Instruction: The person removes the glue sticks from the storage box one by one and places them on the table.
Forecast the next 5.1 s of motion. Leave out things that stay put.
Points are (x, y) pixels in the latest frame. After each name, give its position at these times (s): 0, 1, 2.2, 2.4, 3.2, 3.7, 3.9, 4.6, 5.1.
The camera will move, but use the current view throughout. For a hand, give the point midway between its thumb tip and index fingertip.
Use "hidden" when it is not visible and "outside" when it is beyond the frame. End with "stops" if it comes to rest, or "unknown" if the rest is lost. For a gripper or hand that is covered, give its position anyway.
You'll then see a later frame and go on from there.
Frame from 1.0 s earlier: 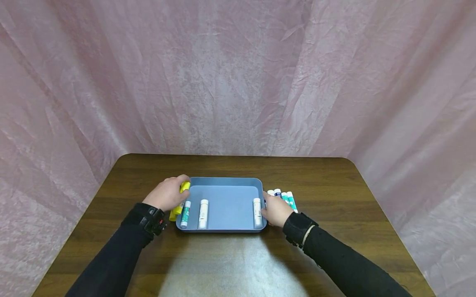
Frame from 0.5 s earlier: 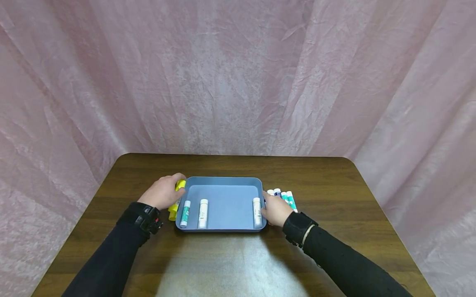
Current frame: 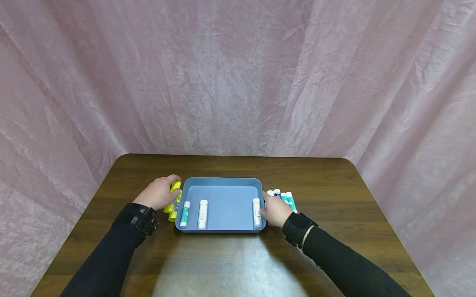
left hand: (178, 185) (170, 187) (170, 192) stops

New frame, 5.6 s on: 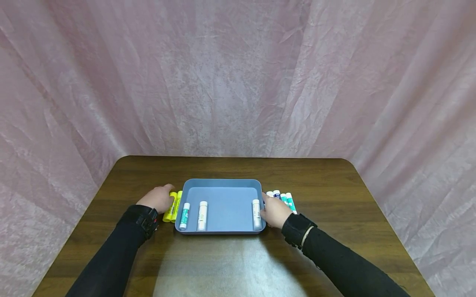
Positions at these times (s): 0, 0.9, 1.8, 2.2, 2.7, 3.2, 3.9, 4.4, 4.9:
teal and white glue stick: (184, 216) (184, 216) (184, 216) (186, 225) (186, 225) (186, 225) (185, 222) (186, 207) (182, 201)
left hand: (172, 193) (188, 190) (192, 202) (193, 206) (193, 208) (193, 207) (192, 205) (190, 197) (187, 191)

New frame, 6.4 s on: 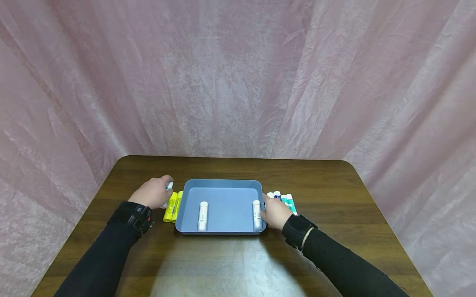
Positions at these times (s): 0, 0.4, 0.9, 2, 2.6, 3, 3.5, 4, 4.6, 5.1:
teal and white glue stick: (167, 195) (165, 196) (163, 199) (162, 205) stops
left hand: (170, 186) (168, 187) (165, 190) (164, 197) (164, 197) (164, 199) (165, 199) (164, 198) (163, 197) (170, 184)

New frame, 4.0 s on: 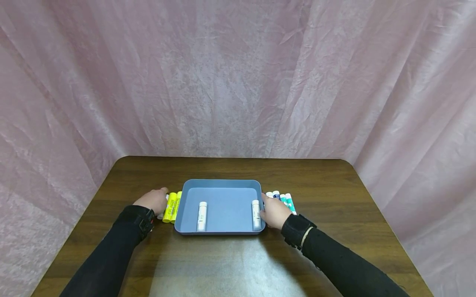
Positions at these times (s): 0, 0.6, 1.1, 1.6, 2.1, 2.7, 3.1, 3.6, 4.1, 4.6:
left hand: (163, 199) (162, 198) (168, 185) (183, 183) (196, 191) (202, 204) (202, 207) (205, 210) stops

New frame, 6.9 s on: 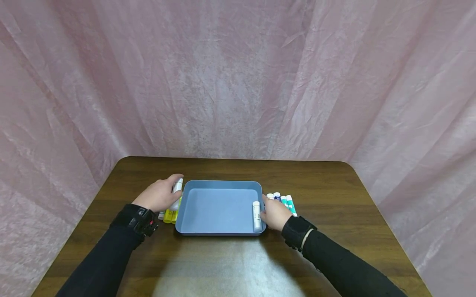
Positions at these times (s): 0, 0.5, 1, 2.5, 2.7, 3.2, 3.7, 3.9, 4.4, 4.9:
white glue stick: (177, 194) (172, 194) (166, 195) (157, 200) (157, 201) (156, 202) stops
left hand: (180, 184) (176, 183) (168, 183) (158, 191) (158, 192) (157, 193) stops

